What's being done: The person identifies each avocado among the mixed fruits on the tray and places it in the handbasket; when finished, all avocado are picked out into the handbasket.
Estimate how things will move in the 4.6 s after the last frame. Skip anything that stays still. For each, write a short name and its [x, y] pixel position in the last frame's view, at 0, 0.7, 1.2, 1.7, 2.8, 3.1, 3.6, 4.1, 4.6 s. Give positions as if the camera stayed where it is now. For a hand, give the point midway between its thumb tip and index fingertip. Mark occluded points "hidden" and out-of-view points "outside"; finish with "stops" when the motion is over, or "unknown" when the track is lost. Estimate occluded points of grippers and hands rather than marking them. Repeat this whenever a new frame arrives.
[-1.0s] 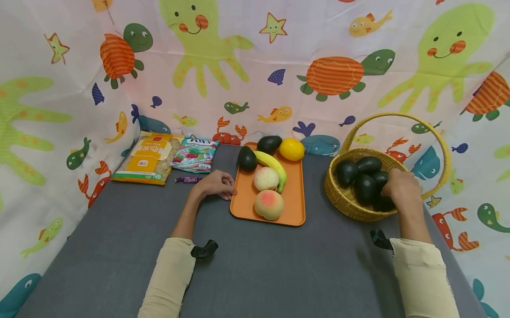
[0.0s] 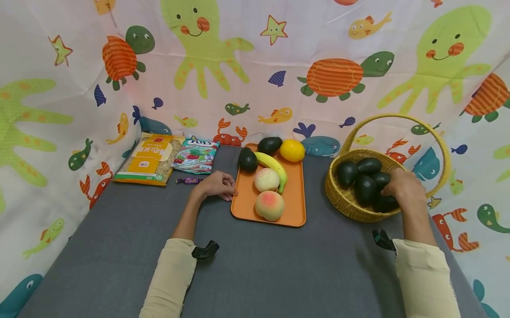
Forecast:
dark green avocado: [248, 160] [248, 160] [248, 160] [248, 160] [249, 162] [249, 161] [252, 150] [276, 148] [328, 160]
right hand: [388, 187] [350, 161] [287, 138] [254, 141] [245, 155] [245, 155] [246, 144] [271, 141] [322, 153]

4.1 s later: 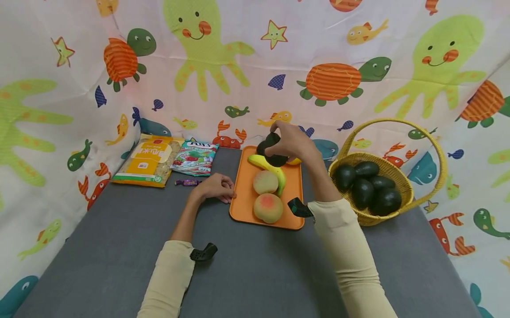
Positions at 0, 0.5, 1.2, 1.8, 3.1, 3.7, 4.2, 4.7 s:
dark green avocado: [275, 150] [326, 163] [343, 186] stops
right hand: [270, 143] [320, 156] [334, 178] [335, 178] [303, 143] [277, 136] [270, 146] [266, 152]

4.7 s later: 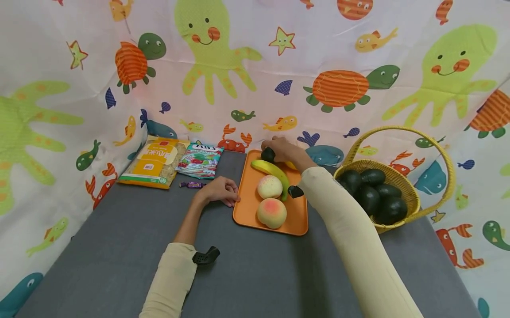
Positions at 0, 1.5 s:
dark green avocado: [271, 154] [329, 155]
right hand: [270, 156] [324, 155]

